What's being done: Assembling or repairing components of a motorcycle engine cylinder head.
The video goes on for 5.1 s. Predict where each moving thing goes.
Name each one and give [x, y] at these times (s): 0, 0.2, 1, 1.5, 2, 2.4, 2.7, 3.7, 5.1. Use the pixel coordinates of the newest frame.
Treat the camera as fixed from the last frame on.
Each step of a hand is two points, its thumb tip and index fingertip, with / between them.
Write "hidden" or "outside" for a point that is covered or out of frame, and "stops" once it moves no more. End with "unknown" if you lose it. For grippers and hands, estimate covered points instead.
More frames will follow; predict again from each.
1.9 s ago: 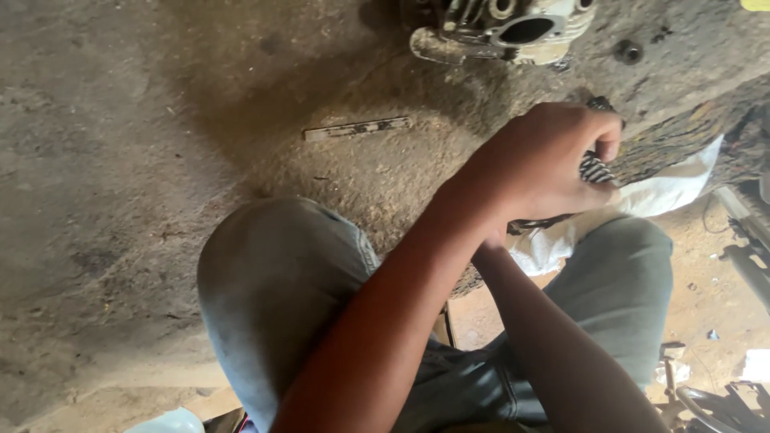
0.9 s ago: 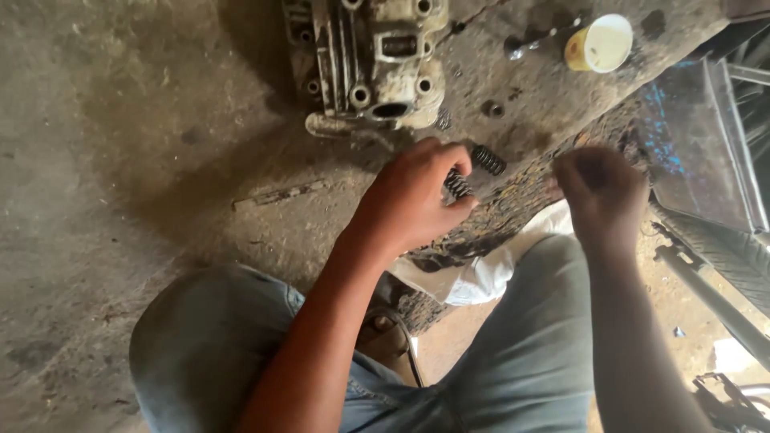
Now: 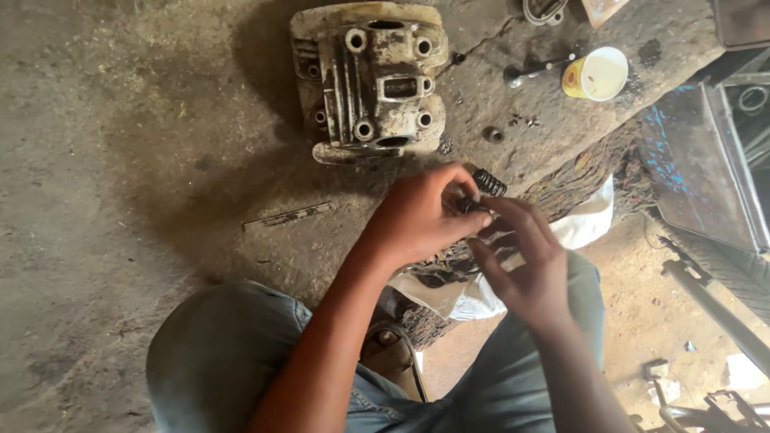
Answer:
finned metal cylinder head: [371, 82] [371, 82] [371, 82] [371, 82] [371, 82] [370, 92] [371, 88] [358, 77] [186, 159]
black valve spring: [470, 207] [470, 205] [473, 112] [468, 110] [477, 112] stops
steel engine valve: [535, 70] [535, 70] [535, 70] [535, 70] [535, 70] [535, 70] [525, 84] [580, 104] [377, 196]
left hand: [487, 221]/[471, 199] [490, 217]/[469, 197] [478, 179]/[458, 149] [483, 197]/[471, 181] [482, 154]/[458, 136] [429, 124]/[349, 52] [423, 104]/[346, 38] [324, 79]/[265, 13] outside
right hand: [484, 233]/[490, 198] [475, 221]/[485, 188] [467, 126]/[476, 93] [467, 128]/[474, 87] [502, 231]/[504, 210] [563, 125]/[590, 78] [532, 92]/[542, 42] [650, 79]/[628, 76] [374, 233]/[372, 193]

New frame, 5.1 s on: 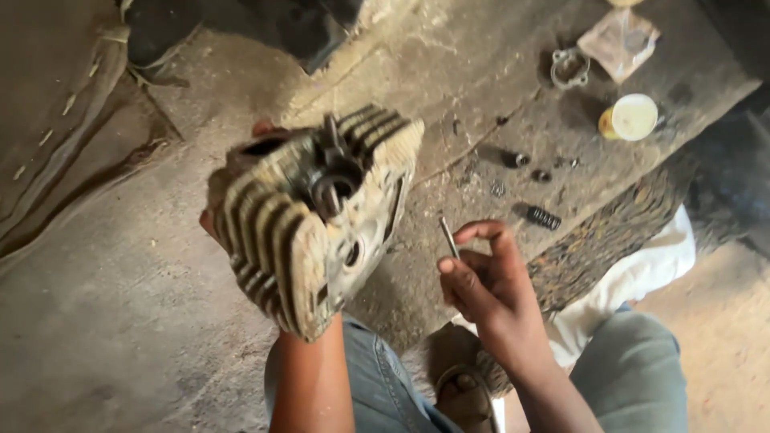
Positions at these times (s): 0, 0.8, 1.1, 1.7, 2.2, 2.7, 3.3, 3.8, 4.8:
finned metal cylinder head: [315, 216] [305, 143] [301, 187] [302, 213] [333, 220] [377, 230] [360, 207] [350, 206] [328, 148]
steel engine valve: [450, 239] [424, 210] [406, 247] [403, 273] [394, 283] hidden hidden [385, 238] [356, 188]
left hand: [214, 217]/[243, 176] [305, 280]/[331, 252] [291, 291]/[320, 262] [292, 292]/[330, 265] [305, 187]/[376, 146] [297, 185]/[381, 146] [284, 179]/[351, 143] [291, 171]/[351, 138] [298, 227]/[329, 210]
right hand: [448, 267]/[446, 236] [498, 245]/[484, 234] [481, 253]/[460, 248] [458, 277]/[437, 274] [410, 276]/[433, 252] [431, 264]/[450, 227] [500, 282]/[500, 285] [471, 297]/[456, 290] [454, 236]/[451, 203]

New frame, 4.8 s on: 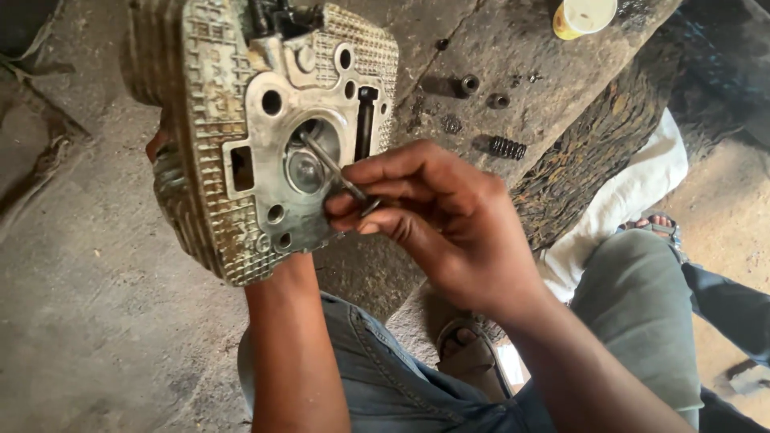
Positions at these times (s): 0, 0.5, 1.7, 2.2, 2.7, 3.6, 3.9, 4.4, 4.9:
finned metal cylinder head: [265, 132] [263, 132] [281, 224] [314, 225] [330, 189] [282, 149] [272, 149] [315, 167] [354, 152]
left hand: [246, 228]/[274, 202] [217, 203]/[248, 171] [181, 179]/[256, 125] [201, 221]/[249, 128] [284, 207]/[267, 131] [263, 161]/[214, 106] [256, 159]/[203, 110] [319, 158]/[262, 112] [369, 156]/[311, 109]
right hand: [372, 217]/[362, 178] [378, 210]/[365, 176] [366, 266]/[389, 132] [413, 227]/[431, 154] [378, 198]/[367, 164] [494, 18]/outside outside [400, 180]/[382, 166] [423, 154]/[387, 146]

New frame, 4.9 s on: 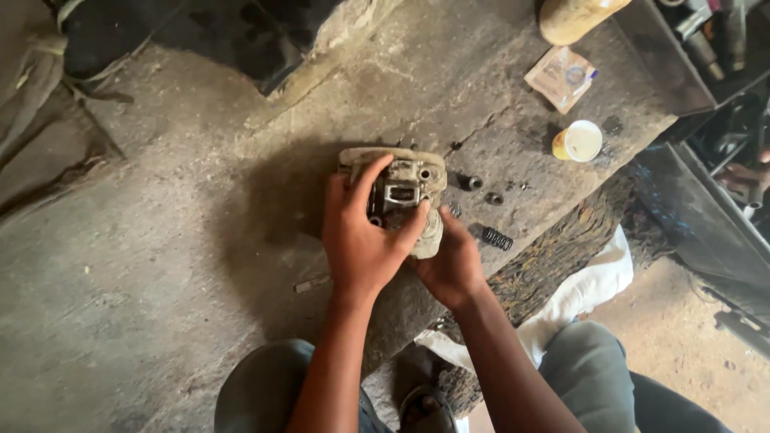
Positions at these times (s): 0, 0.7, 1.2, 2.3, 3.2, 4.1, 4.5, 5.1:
left hand: [419, 203]/[383, 157] [417, 205]/[384, 160] [414, 201]/[378, 158] [423, 204]/[383, 159] [426, 207]/[383, 161] [429, 210]/[380, 161] [427, 211]/[382, 160] [426, 224]/[377, 171]
right hand: [445, 212]/[413, 200] [445, 214]/[418, 205] [450, 210]/[439, 196] [453, 201]/[441, 188] [457, 210]/[426, 210] [464, 225]/[458, 227] [447, 291]/[442, 285] [460, 279]/[457, 262]

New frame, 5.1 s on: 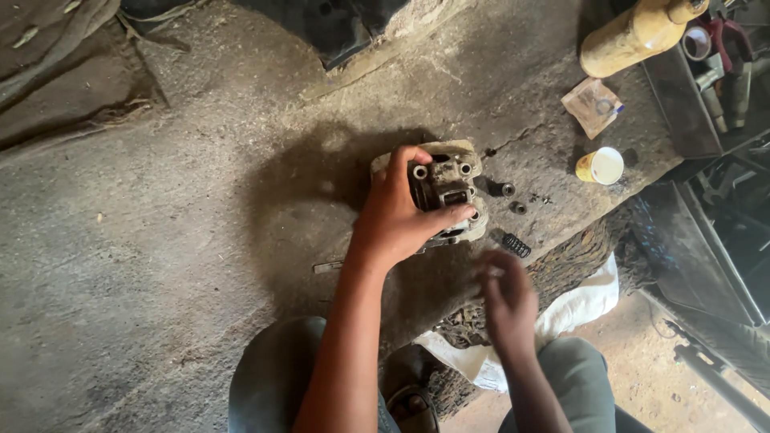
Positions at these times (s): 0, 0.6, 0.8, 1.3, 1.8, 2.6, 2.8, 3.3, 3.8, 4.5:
finned metal cylinder head: [439, 190] [441, 192] [440, 195] [438, 192] [439, 194] [426, 203] stops
black valve spring: [515, 245] [515, 245] [515, 245] [515, 245] [515, 245] [530, 263] [534, 268] [511, 289] stops
round spring retainer: [519, 207] [519, 207] [519, 207] [519, 207] [519, 207] [519, 207] [519, 207] hidden hidden [523, 288]
left hand: [473, 210]/[425, 156] [474, 207]/[443, 155] [472, 209]/[443, 148] [467, 210]/[448, 145] [470, 202]/[436, 146] [524, 214]/[517, 214] [543, 270]/[533, 253] [515, 271]/[512, 274] [511, 267]/[508, 273] [511, 266]/[509, 272]
right hand: [479, 273]/[476, 257] [464, 242]/[486, 199] [461, 239]/[486, 197] [462, 237]/[490, 191] [559, 255]/[554, 245] [522, 274]/[531, 252] [541, 286]/[555, 264] [543, 232]/[539, 211] [546, 297]/[542, 287] [542, 287]/[542, 277]

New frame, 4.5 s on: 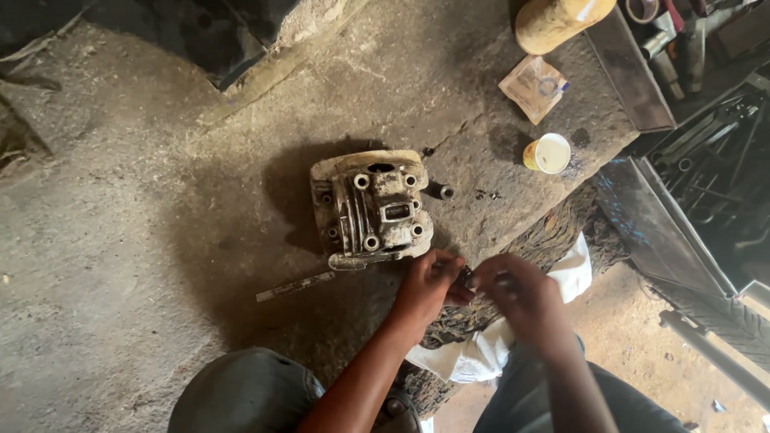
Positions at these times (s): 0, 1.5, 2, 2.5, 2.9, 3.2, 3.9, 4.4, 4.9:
black valve spring: [467, 278] [472, 276] [454, 287] [437, 317] [445, 323] [441, 323] [440, 318] [432, 303] [426, 298]
round spring retainer: [474, 281] [477, 282] [458, 295] [443, 331] [445, 333] [446, 334] [449, 337] [437, 320] [430, 315]
left hand: [460, 260]/[462, 265] [465, 259]/[462, 267] [444, 270]/[448, 276] [418, 310]/[426, 317] [422, 316]/[429, 322] [421, 315]/[431, 318] [415, 313]/[425, 315] [410, 299]/[417, 304] [402, 296]/[406, 302]
right hand: [490, 279]/[489, 269] [493, 191]/[495, 187] [507, 298]/[502, 296] [478, 359]/[474, 344] [468, 347]/[464, 331] [461, 350]/[463, 334] [472, 333]/[466, 325] [491, 337]/[482, 325] [493, 342]/[478, 325]

